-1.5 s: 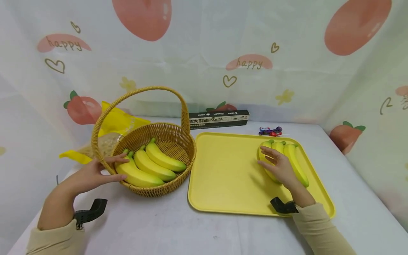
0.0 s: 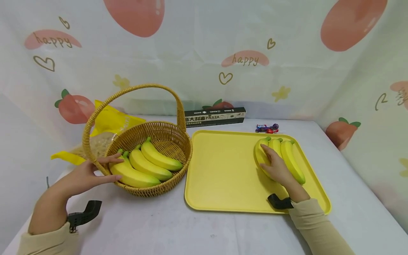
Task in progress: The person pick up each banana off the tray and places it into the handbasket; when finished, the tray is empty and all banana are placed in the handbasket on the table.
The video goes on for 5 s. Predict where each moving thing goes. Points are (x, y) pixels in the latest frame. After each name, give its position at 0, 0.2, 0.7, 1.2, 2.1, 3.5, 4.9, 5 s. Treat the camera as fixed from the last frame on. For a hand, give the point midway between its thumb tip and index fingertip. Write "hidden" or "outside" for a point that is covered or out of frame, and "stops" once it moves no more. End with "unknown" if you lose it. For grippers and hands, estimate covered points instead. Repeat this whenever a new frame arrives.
yellow banana: (261, 159) (260, 158) (257, 159) (254, 158) (251, 153) (202, 149) (148, 156) (146, 158)
right hand: (260, 155) (259, 156) (256, 156) (253, 159) (252, 157) (206, 154) (143, 155) (140, 157)

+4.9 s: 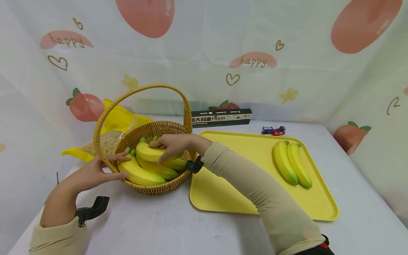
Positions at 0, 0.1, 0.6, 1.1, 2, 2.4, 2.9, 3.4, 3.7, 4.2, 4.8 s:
yellow banana: (155, 155) (153, 157) (150, 163) stops
yellow banana: (283, 163) (283, 163) (283, 163) (283, 163) (283, 163) (283, 163) (283, 163) (283, 163) (283, 163) (280, 162) (272, 162)
right hand: (149, 154) (147, 156) (145, 160) (148, 157) (187, 160) (212, 163) (243, 161) (267, 155) (278, 150) (277, 156) (271, 161)

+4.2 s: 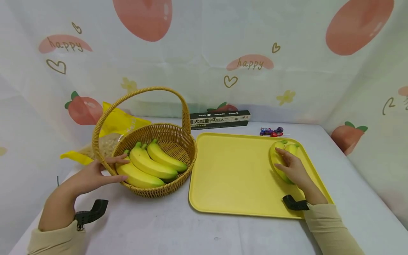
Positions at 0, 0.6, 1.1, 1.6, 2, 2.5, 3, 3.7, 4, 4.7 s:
yellow banana: (277, 162) (269, 162) (268, 160) (268, 155) (259, 153) (245, 153) (224, 155) (181, 152) (164, 148) (158, 154)
right hand: (275, 156) (269, 162) (269, 163) (269, 158) (261, 158) (247, 158) (228, 162) (185, 158) (167, 153) (155, 155)

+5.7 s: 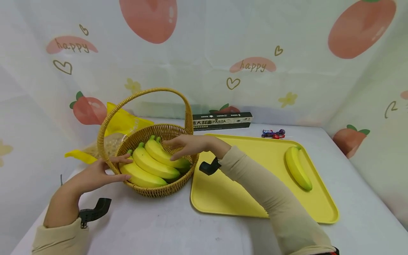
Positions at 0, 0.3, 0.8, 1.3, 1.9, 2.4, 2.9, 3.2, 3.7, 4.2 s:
yellow banana: (296, 169) (296, 169) (296, 169) (296, 169) (296, 169) (296, 169) (294, 167) (294, 165) (294, 164) (290, 160)
right hand: (163, 152) (172, 154) (197, 162) (226, 170) (260, 164) (288, 154) (296, 159) (294, 162) (292, 162) (286, 159)

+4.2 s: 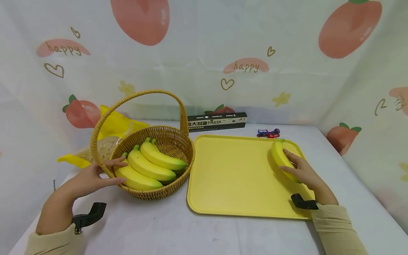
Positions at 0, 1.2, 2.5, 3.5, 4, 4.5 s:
yellow banana: (282, 159) (227, 150) (168, 143) (164, 146) stops
right hand: (281, 158) (229, 153) (169, 143) (160, 145) unknown

